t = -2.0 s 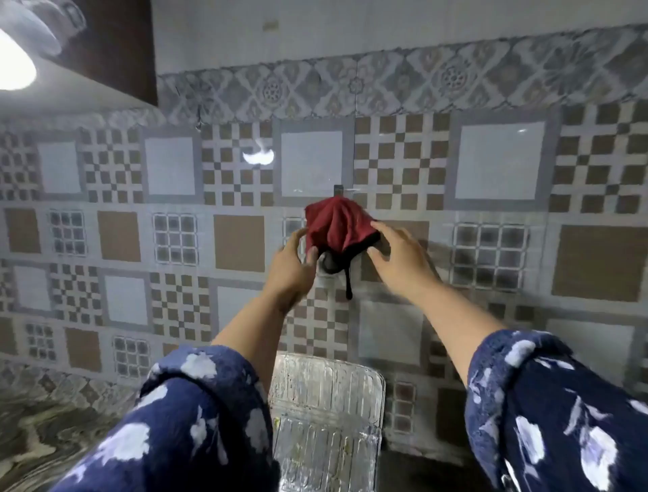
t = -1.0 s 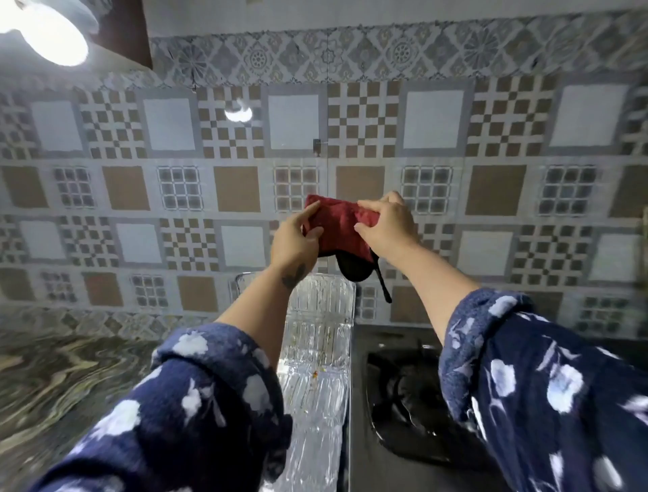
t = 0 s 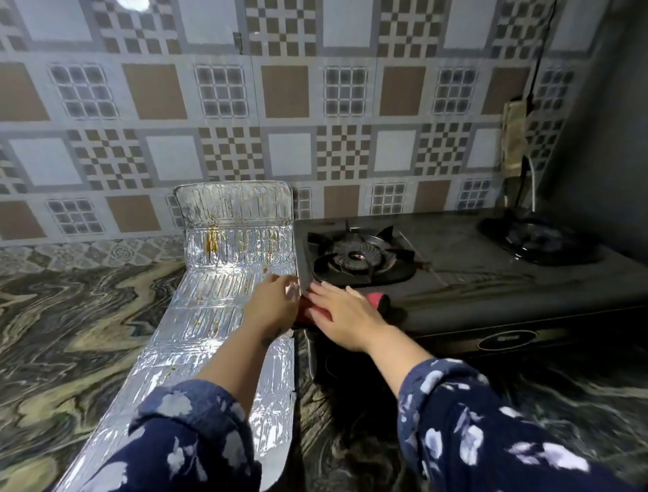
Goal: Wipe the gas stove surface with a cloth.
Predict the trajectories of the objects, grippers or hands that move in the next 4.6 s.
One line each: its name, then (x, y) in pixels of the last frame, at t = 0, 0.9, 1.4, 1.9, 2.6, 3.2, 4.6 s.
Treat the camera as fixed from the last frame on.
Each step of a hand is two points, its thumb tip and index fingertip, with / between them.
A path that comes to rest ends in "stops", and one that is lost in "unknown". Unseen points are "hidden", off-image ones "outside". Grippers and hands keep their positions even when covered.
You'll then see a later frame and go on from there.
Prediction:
red and black cloth: (344, 305) (433, 298) (444, 268) (551, 287) (628, 269) (570, 282) (430, 237)
left hand: (300, 286)/(298, 278) (367, 271)/(376, 264) (413, 239)/(421, 237) (497, 261)/(502, 259) (498, 242)/(507, 240) (491, 246)/(504, 247) (409, 210)/(408, 210)
right hand: (308, 309)/(304, 287) (401, 299)/(406, 276) (424, 272)/(412, 255) (528, 284)/(522, 263) (601, 258)/(615, 248) (544, 272)/(561, 261) (409, 243)/(398, 233)

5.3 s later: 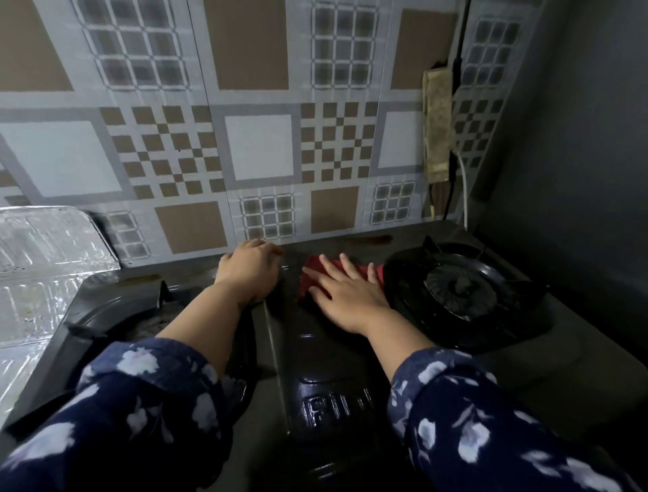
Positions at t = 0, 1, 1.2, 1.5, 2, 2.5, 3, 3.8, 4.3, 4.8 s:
red and black cloth: (339, 276) (351, 243) (381, 235) (440, 227) (373, 236) (290, 298) (285, 291) (129, 285) (196, 263) (283, 291)
left hand: (277, 253)/(282, 247) (290, 224)/(294, 216) (304, 221)/(308, 211) (310, 220)/(313, 210) (279, 224)/(282, 218) (188, 279)/(191, 269) (125, 295)/(133, 279) (54, 295)/(62, 287) (60, 299)/(67, 290) (94, 308)/(106, 297)
right hand: (310, 286)/(302, 265) (342, 247)/(350, 233) (370, 234)/(381, 219) (417, 218)/(438, 215) (343, 235)/(361, 219) (257, 316)/(251, 292) (250, 300)/(252, 277) (108, 298)/(95, 273) (178, 261)/(180, 252) (254, 303)/(257, 285)

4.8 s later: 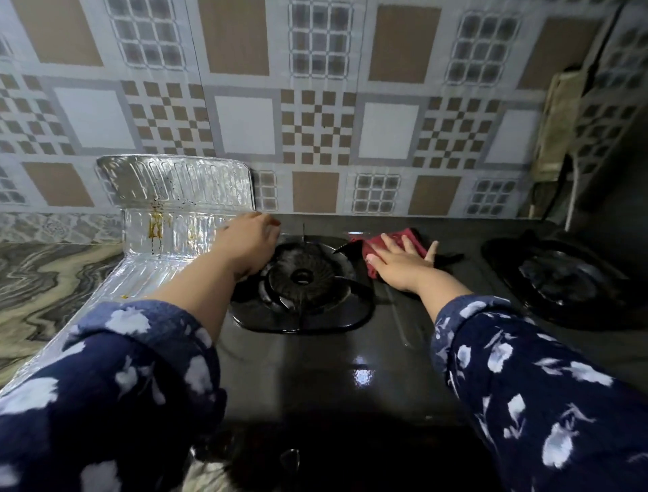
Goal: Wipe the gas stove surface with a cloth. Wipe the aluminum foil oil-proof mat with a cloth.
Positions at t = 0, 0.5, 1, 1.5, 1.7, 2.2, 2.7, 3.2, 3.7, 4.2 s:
red and black cloth: (393, 250) (397, 334) (243, 360) (70, 471) outside outside outside outside (45, 441) (54, 431)
aluminum foil oil-proof mat: (152, 284) (152, 284) (152, 284) (159, 310) (161, 307) (180, 304) (178, 310) (186, 301) (196, 311) (203, 311)
left hand: (277, 226)/(277, 223) (217, 289)/(224, 272) (97, 374)/(111, 348) outside outside outside outside outside outside (1, 422)/(10, 395)
right hand: (370, 253)/(369, 243) (362, 333)/(380, 305) (211, 360)/(223, 328) outside/(36, 453) outside outside outside outside outside/(22, 409) (18, 431)/(35, 391)

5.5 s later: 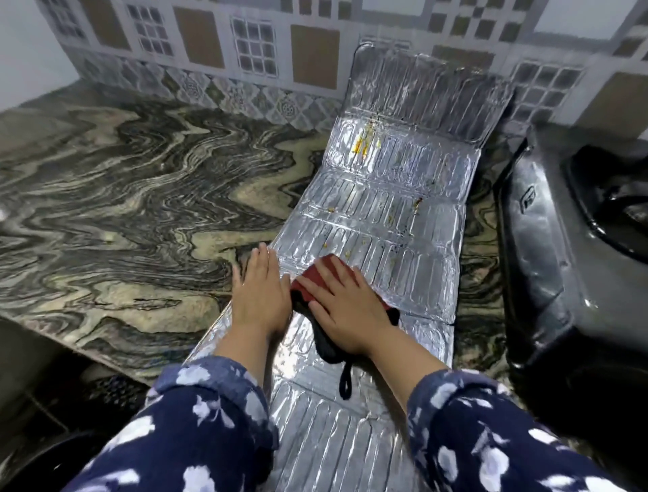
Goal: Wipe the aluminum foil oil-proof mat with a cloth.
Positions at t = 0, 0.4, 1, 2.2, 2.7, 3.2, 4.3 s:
red and black cloth: (332, 296) (340, 233) (364, 299) (389, 200) (339, 237) (334, 211) (317, 211)
aluminum foil oil-proof mat: (375, 243) (377, 229) (374, 273) (401, 192) (397, 231) (387, 214) (336, 230)
left hand: (283, 272)/(269, 246) (282, 270)/(268, 243) (271, 283)/(257, 254) (328, 224)/(303, 202) (316, 253)/(293, 223) (310, 235)/(291, 212) (298, 235)/(280, 209)
right hand: (310, 300)/(299, 271) (324, 229)/(325, 209) (344, 297)/(337, 267) (367, 194)/(381, 176) (319, 240)/(310, 218) (319, 211)/(311, 192) (300, 209)/(298, 190)

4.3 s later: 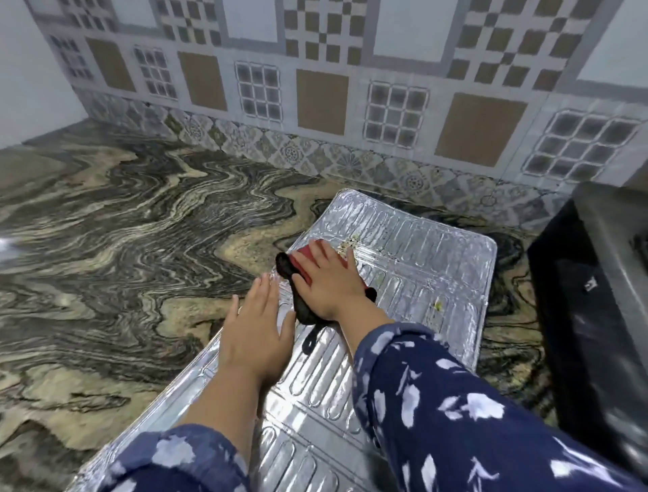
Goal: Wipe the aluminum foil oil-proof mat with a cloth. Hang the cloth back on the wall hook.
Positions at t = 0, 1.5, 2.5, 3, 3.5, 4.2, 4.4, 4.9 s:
red and black cloth: (316, 274) (369, 228) (383, 322) (432, 257) outside outside outside outside
aluminum foil oil-proof mat: (324, 360) (361, 311) (424, 417) stops
left hand: (290, 307)/(271, 273) (306, 311)/(274, 269) (362, 295)/(351, 269) (383, 234)/(407, 220) outside outside outside (385, 252)/(383, 240)
right hand: (295, 272)/(296, 248) (346, 223)/(356, 206) (396, 317)/(394, 287) (454, 229)/(435, 228) outside outside outside (469, 238)/(455, 210)

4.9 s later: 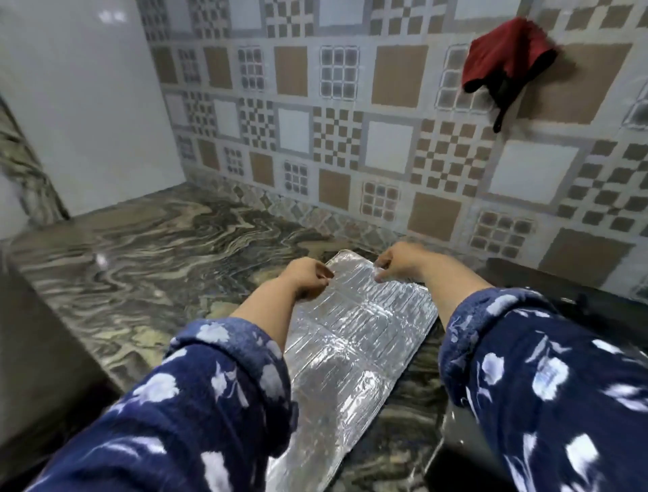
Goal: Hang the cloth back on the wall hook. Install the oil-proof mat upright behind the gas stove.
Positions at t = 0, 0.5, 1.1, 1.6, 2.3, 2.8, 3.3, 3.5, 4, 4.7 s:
aluminum foil oil-proof mat: (329, 365) (263, 412) (234, 423) (123, 395) (55, 400) (125, 227) (413, 153) (509, 151) (564, 204) (589, 209)
left hand: (326, 281)/(332, 277) (162, 390)/(174, 373) (164, 363)/(168, 347) outside/(23, 292) outside outside/(17, 102) (318, 67)/(330, 51) (432, 74)/(438, 63) (497, 143)/(511, 134) (532, 143)/(544, 134)
right hand: (374, 280)/(377, 265) (218, 360)/(217, 350) (187, 338)/(185, 339) (147, 264)/(144, 261) (183, 242)/(173, 234) (253, 93)/(244, 82) (572, 21)/(562, 10) outside outside outside

